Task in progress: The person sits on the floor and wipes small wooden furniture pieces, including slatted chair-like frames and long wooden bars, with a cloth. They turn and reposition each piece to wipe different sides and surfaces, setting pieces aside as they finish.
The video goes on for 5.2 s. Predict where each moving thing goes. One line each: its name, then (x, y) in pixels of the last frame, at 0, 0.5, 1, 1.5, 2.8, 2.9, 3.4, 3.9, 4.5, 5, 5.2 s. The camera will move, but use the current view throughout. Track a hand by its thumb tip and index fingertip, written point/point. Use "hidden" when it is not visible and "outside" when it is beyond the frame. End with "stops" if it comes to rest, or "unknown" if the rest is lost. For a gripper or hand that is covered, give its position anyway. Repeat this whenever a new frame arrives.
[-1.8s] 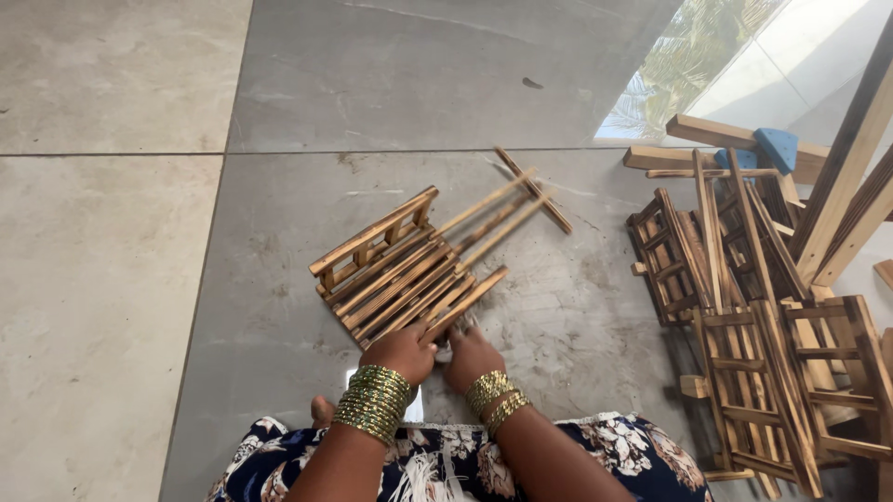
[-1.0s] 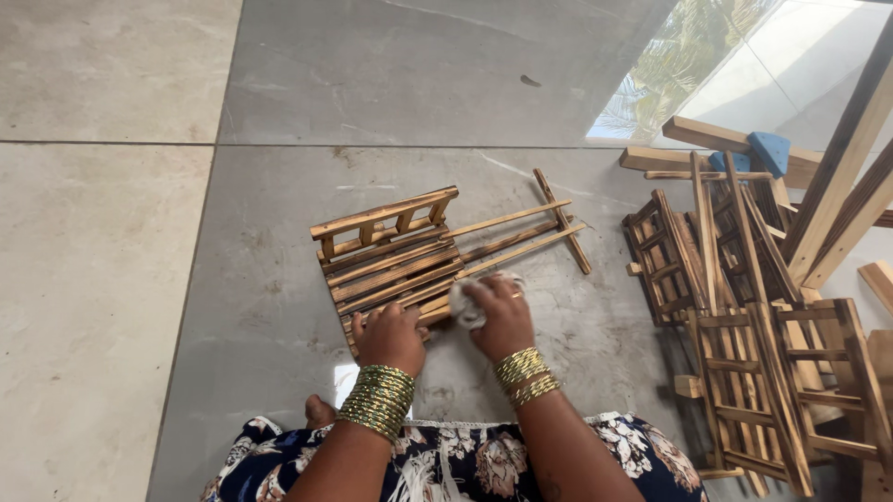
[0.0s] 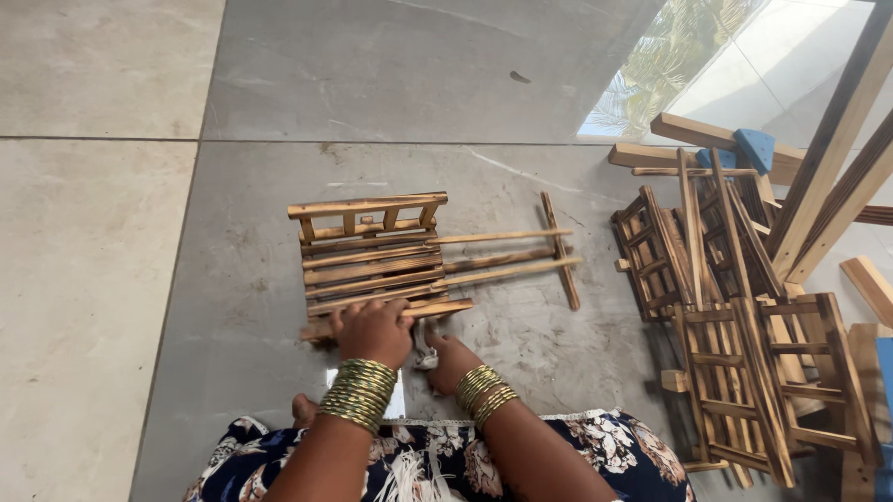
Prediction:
slatted wooden toy cart with long shafts: (412, 265) (403, 270) (418, 272) (408, 270) (411, 273) (412, 271) (408, 276) (410, 279) (405, 283) (409, 274) (391, 271)
grey wiping cloth: (426, 349) (422, 305) (505, 332) (557, 316) (577, 312) (593, 297) (518, 315) (496, 307) (436, 282) (575, 285) (558, 306)
left hand: (409, 318)/(405, 308) (427, 345)/(417, 314) (434, 330)/(432, 322) (438, 340)/(421, 320) (438, 346)/(426, 326) (438, 346)/(424, 326) (438, 350)/(422, 333) (443, 354)/(431, 335) (447, 367)/(424, 348) (452, 346)/(430, 331) (441, 328)/(419, 312)
right hand: (430, 372)/(428, 332) (425, 335)/(420, 302) (524, 368)/(516, 327) (566, 326)/(564, 305) (589, 321)/(596, 311) (600, 305)/(603, 299) (561, 307)/(563, 275) (509, 304)/(510, 287) (457, 296)/(452, 273) (589, 289)/(602, 267) (571, 304)/(582, 293)

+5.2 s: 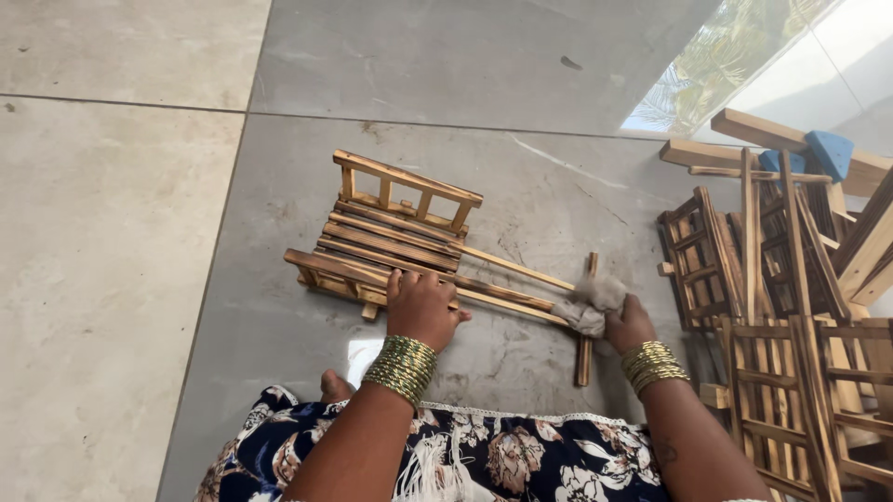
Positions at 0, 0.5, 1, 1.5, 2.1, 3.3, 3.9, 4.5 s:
slatted wooden toy cart with long shafts: (426, 255) (410, 234) (393, 209) (371, 200) (370, 208) (370, 204) (367, 209) (362, 214)
grey wiping cloth: (592, 304) (557, 307) (547, 296) (510, 291) (466, 315) (442, 326) (463, 368) (471, 309)
left hand: (472, 317)/(451, 298) (439, 263)/(435, 248) (498, 357)/(452, 317) (448, 305)/(454, 321) (442, 291)/(455, 341) (390, 281)/(464, 281) (448, 283)/(481, 288) (452, 288)/(484, 296)
right hand: (606, 303)/(619, 293) (559, 305)/(599, 307) (545, 290)/(535, 296) (529, 300)/(522, 290) (487, 339)/(481, 311) (457, 353)/(456, 322) (477, 367)/(468, 355) (487, 319)/(492, 305)

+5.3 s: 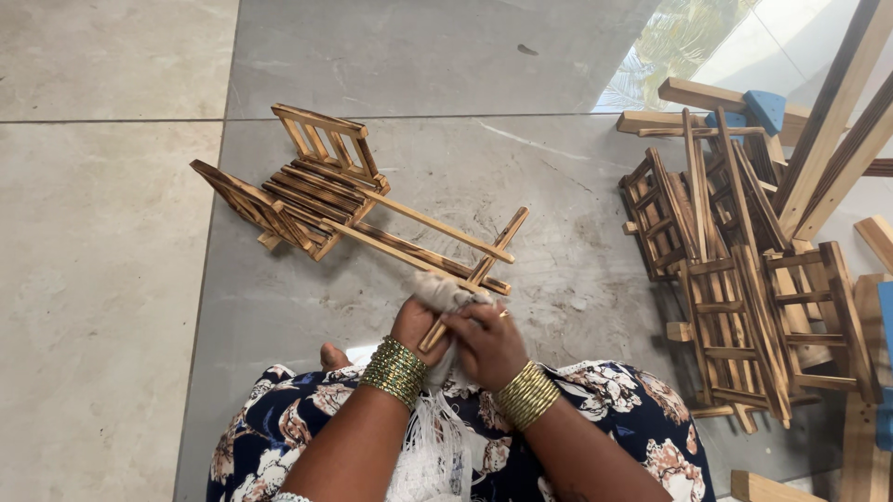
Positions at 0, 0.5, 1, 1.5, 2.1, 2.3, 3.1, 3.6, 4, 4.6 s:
slatted wooden toy cart with long shafts: (339, 206) (338, 214) (334, 224) (316, 240) (324, 244) (333, 236) (336, 230) (334, 227) (348, 223) (385, 222)
grey wiping cloth: (444, 296) (468, 276) (522, 265) (479, 257) (487, 283) (565, 238) (541, 283) (515, 263) (515, 257) (514, 249)
left hand: (431, 272)/(464, 278) (437, 277)/(465, 289) (446, 294)/(458, 304) (441, 311)/(449, 320) (446, 336)/(451, 347) (446, 334)/(456, 334) (461, 312)/(471, 321) (461, 297)/(474, 308) (461, 294)/(475, 295) (420, 271)/(370, 235)
right hand: (460, 347)/(441, 329) (486, 316)/(461, 292) (550, 266)/(537, 242) (483, 300)/(472, 255) (506, 287)/(493, 268) (555, 254)/(557, 224) (556, 283)/(540, 273) (500, 291)/(498, 287) (515, 311)/(513, 280) (510, 257)/(509, 248)

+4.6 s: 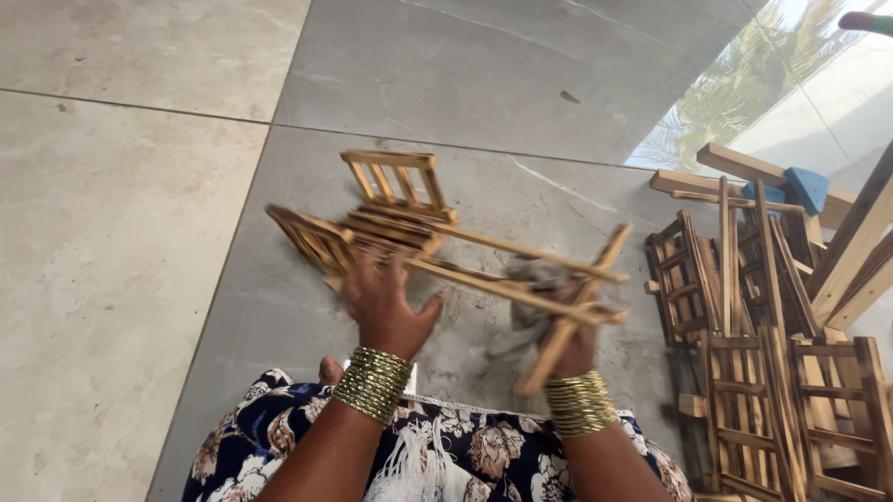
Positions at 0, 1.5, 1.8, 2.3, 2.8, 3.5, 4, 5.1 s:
slatted wooden toy cart with long shafts: (416, 244) (509, 255) (499, 270) (517, 258) stops
grey wiping cloth: (539, 290) (513, 291) (543, 248) (527, 276) (645, 204) (532, 290) (656, 211) (565, 257)
left hand: (441, 297)/(398, 254) (450, 280)/(404, 252) (457, 280)/(414, 252) (460, 271)/(416, 252) (461, 277)/(416, 257) stops
right hand: (534, 298)/(533, 288) (556, 193)/(590, 163) (549, 248)/(575, 233) (525, 293)/(543, 280) (657, 232)/(696, 202) (533, 300)/(539, 284) (672, 208)/(718, 197) (597, 232)/(627, 215)

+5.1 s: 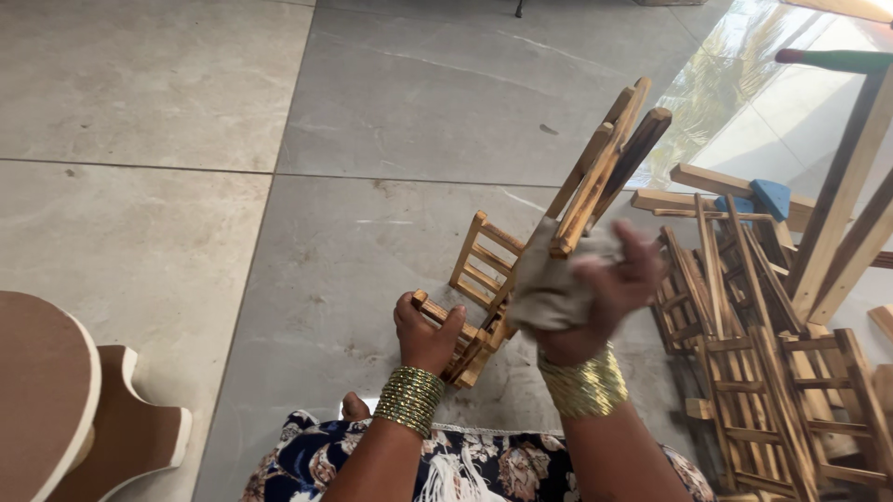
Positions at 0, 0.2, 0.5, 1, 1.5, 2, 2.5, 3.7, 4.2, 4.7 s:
slatted wooden toy cart with long shafts: (512, 290) (510, 290) (519, 293) (515, 291) (515, 288) (511, 294) (499, 289) (493, 293) (494, 278) (486, 286)
grey wiping cloth: (558, 282) (516, 284) (528, 323) (630, 266) (522, 339) (657, 211) (518, 318) (538, 177) (614, 279) (621, 108)
left hand: (460, 312)/(413, 294) (466, 311)/(416, 292) (472, 315)/(422, 299) (465, 311)/(416, 293) (458, 314)/(408, 295) (458, 316)/(410, 297) (449, 315)/(402, 296) (442, 308)/(400, 288) (440, 303)/(396, 285) (431, 310)/(395, 288)
right hand: (585, 256)/(610, 239) (499, 292)/(504, 274) (535, 350)/(527, 335) (668, 247)/(668, 226) (511, 338)/(528, 315) (690, 183)/(740, 149) (511, 319)/(522, 304) (525, 188)/(538, 113) (594, 255)/(596, 239) (665, 74)/(657, 91)

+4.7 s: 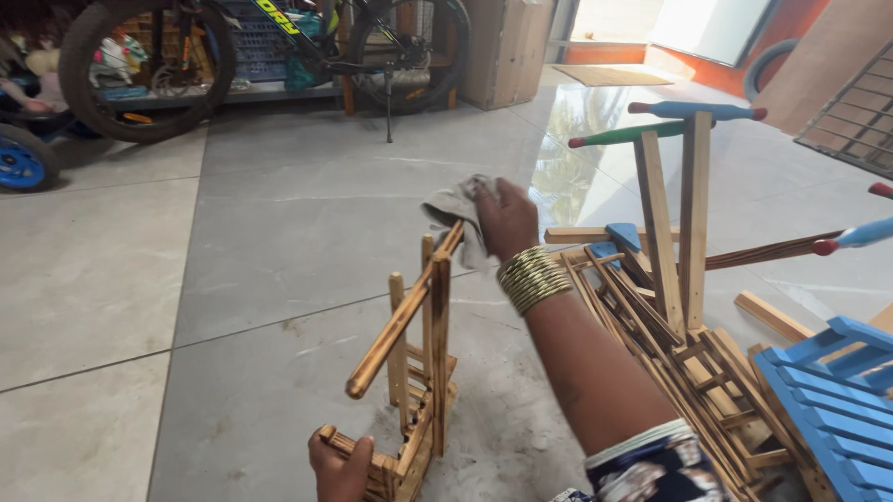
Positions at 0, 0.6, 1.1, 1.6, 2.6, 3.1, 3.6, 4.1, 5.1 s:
slatted wooden toy cart with long shafts: (419, 390) (420, 405) (418, 389) (423, 372) (421, 390) (415, 384) (408, 394) (415, 398) (412, 423)
grey wiping cloth: (463, 212) (476, 271) (446, 368) (430, 409) outside (397, 467) (411, 437) (473, 403) (447, 422)
left hand: (370, 435)/(327, 426) (371, 440)/(332, 431) (375, 437)/(328, 431) (373, 440)/(325, 436) (377, 439)/(326, 436) (364, 445)/(318, 442) (358, 451)/(314, 446) (414, 467)/(355, 435) (393, 483)/(392, 452)
right hand: (483, 182)/(486, 192) (496, 287)/(491, 262) (448, 406)/(442, 393) (428, 457)/(417, 436) outside (402, 497)/(396, 474) (422, 493)/(402, 439) (481, 418)/(479, 385) (456, 439)/(428, 405)

